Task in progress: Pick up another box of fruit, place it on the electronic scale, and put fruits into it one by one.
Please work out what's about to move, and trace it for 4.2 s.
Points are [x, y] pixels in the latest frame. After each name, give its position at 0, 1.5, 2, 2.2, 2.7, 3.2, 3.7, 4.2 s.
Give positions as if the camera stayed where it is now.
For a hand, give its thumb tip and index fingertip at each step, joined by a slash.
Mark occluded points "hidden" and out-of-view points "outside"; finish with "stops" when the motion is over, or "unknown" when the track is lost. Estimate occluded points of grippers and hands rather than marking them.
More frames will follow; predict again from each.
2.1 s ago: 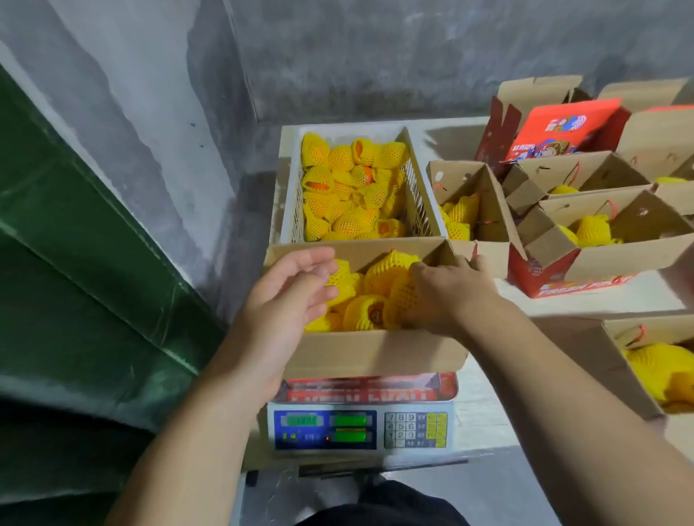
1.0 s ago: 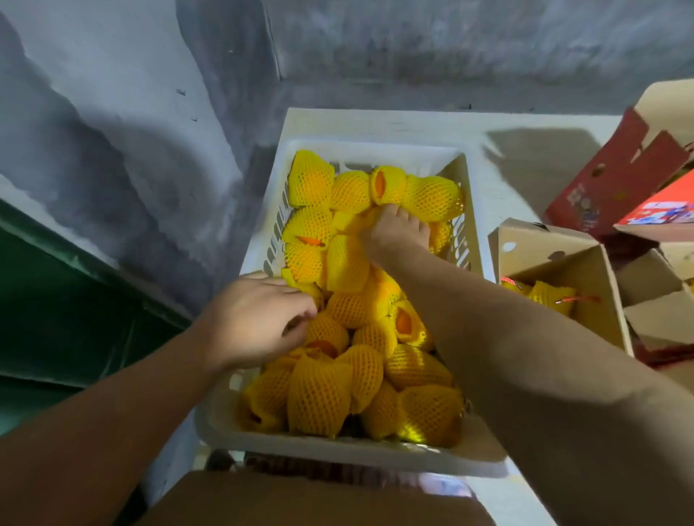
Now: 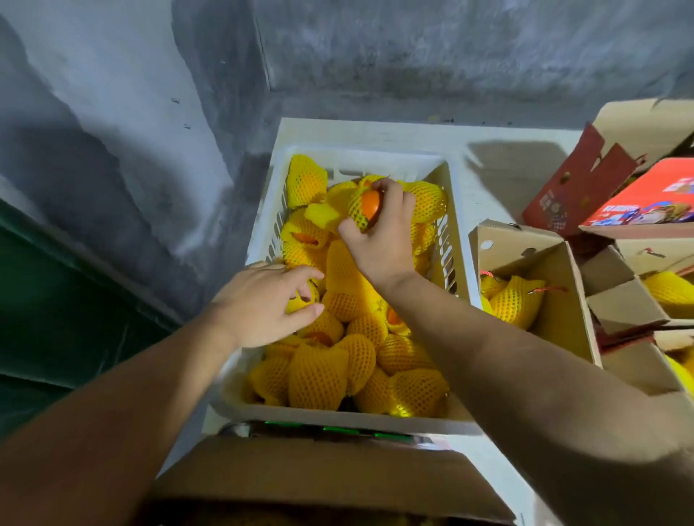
orange fruit in yellow foam net: [367, 206] hidden hidden hidden outside outside outside outside

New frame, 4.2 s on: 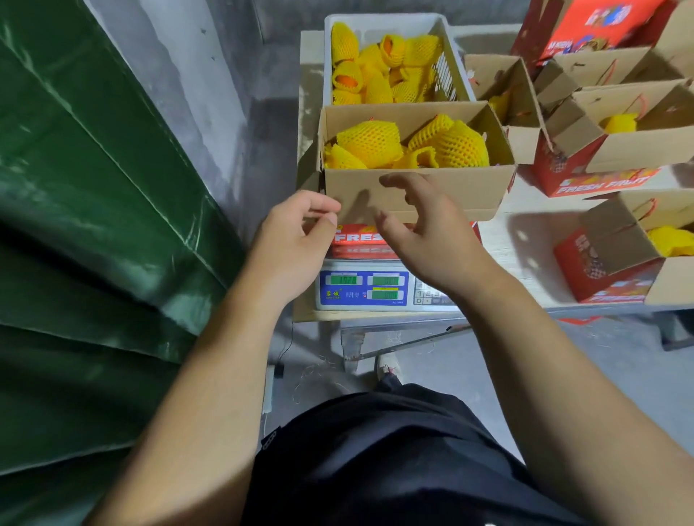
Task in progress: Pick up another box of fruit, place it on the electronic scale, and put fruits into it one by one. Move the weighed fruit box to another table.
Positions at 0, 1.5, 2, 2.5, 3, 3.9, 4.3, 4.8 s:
red cardboard fruit box: [414, 171] [403, 181] [473, 158] [670, 211] outside outside [676, 235] [693, 233]
left hand: [330, 211]/[339, 204] [331, 150]/[349, 135] unknown
right hand: [383, 210]/[384, 176] [486, 130]/[476, 135] [671, 94]/[646, 109] outside outside outside outside outside

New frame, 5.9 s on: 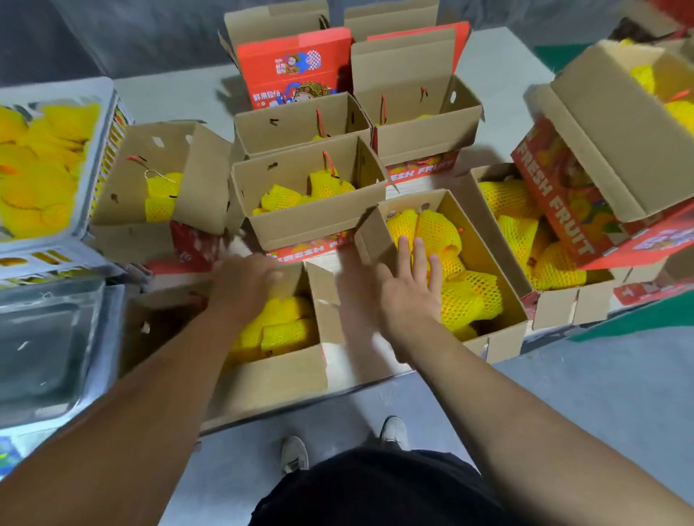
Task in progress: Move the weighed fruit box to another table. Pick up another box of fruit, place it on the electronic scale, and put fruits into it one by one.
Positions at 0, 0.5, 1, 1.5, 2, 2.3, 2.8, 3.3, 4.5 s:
red cardboard fruit box: [445, 277] [438, 263] stops
red cardboard fruit box: [233, 342] [241, 340] [153, 326] outside outside outside stops
left hand: [275, 270]/[276, 271] [148, 340]/[150, 348] outside/[19, 393] outside outside outside outside outside [8, 253]/[41, 234]
right hand: [392, 293]/[380, 271] [307, 349]/[299, 310] [241, 281]/[186, 268] outside outside outside outside outside [100, 221]/[105, 202]

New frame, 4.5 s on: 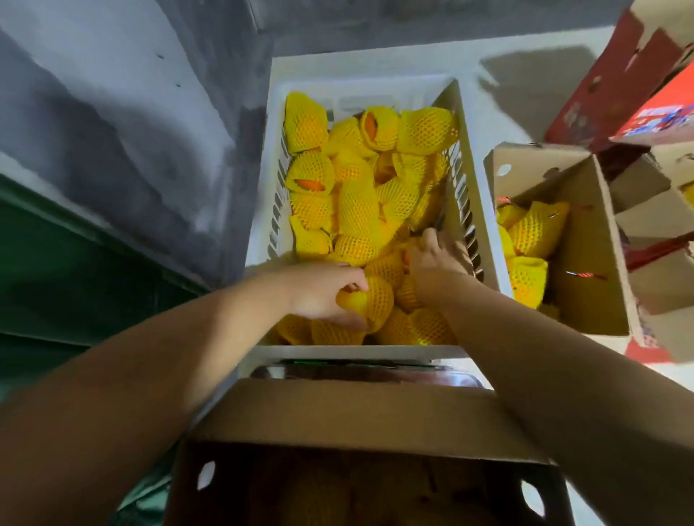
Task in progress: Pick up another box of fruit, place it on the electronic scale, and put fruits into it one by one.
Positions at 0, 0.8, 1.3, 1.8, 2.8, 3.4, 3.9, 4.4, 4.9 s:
orange fruit in yellow foam net: [418, 256] [403, 243] [427, 311] outside stops
orange fruit in yellow foam net: [340, 317] [320, 275] [374, 373] [233, 474] outside [463, 453] [449, 473] stops
left hand: [368, 326]/[368, 286] [349, 249]/[306, 202] outside/[346, 411] outside unknown
right hand: [417, 270]/[414, 241] [406, 255]/[416, 222] [430, 435]/[402, 330] outside unknown

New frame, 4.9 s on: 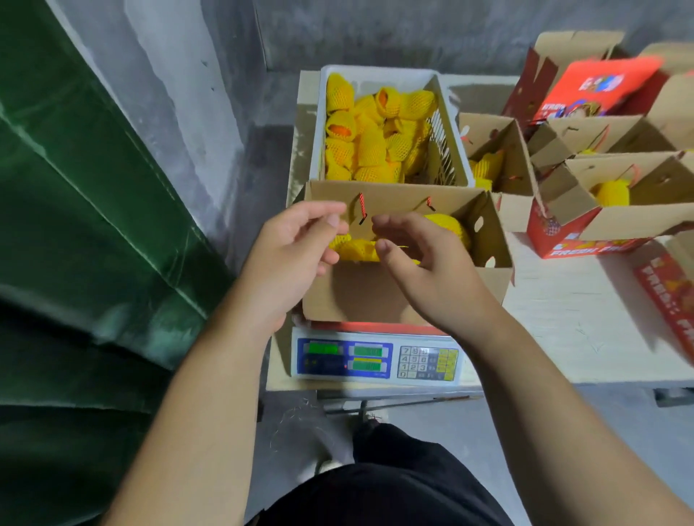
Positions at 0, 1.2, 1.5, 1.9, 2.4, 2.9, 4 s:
orange fruit in yellow foam net: [418, 104] [405, 115] [407, 111] [412, 95] [414, 102] [380, 225] [380, 225]
orange fruit in yellow foam net: [342, 125] [341, 132] [343, 136] [359, 114] [361, 157] [304, 263] [389, 294]
left hand: [331, 217]/[346, 203] [344, 146]/[343, 117] [350, 152]/[347, 121] [387, 89]/[367, 86] [387, 95]/[377, 126] [270, 243]/[296, 242] [317, 425]/[334, 386]
right hand: [382, 242]/[375, 222] [414, 112]/[410, 96] [415, 111]/[411, 84] [408, 93]/[420, 78] [425, 90]/[421, 72] [379, 209]/[415, 159] [429, 355]/[402, 337]

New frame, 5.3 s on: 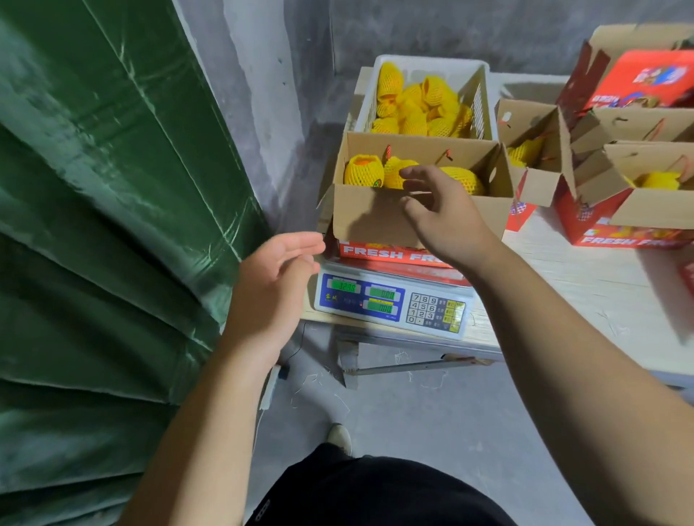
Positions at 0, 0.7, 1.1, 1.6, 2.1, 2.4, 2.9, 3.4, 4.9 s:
orange fruit in yellow foam net: [414, 129] [414, 129] [414, 129] [416, 132] [415, 119] [390, 96] [328, 165] [319, 180] [455, 180]
orange fruit in yellow foam net: [439, 128] [439, 128] [439, 128] [440, 132] [435, 137] [439, 112] [392, 155] [401, 173] [401, 173]
left hand: [305, 263]/[323, 239] [320, 172]/[337, 152] [396, 85]/[410, 77] [423, 142]/[409, 127] [427, 126]/[411, 106] [413, 74]/[394, 82] [334, 124]/[342, 144] [296, 149]/[304, 147] [292, 189]/[300, 179]
right hand: [405, 198]/[400, 173] [406, 148]/[407, 121] [445, 92]/[441, 80] [443, 140]/[440, 112] [451, 130]/[452, 121] [432, 115]/[445, 92] [367, 152]/[398, 122] [338, 161]/[351, 150] [382, 196]/[397, 174]

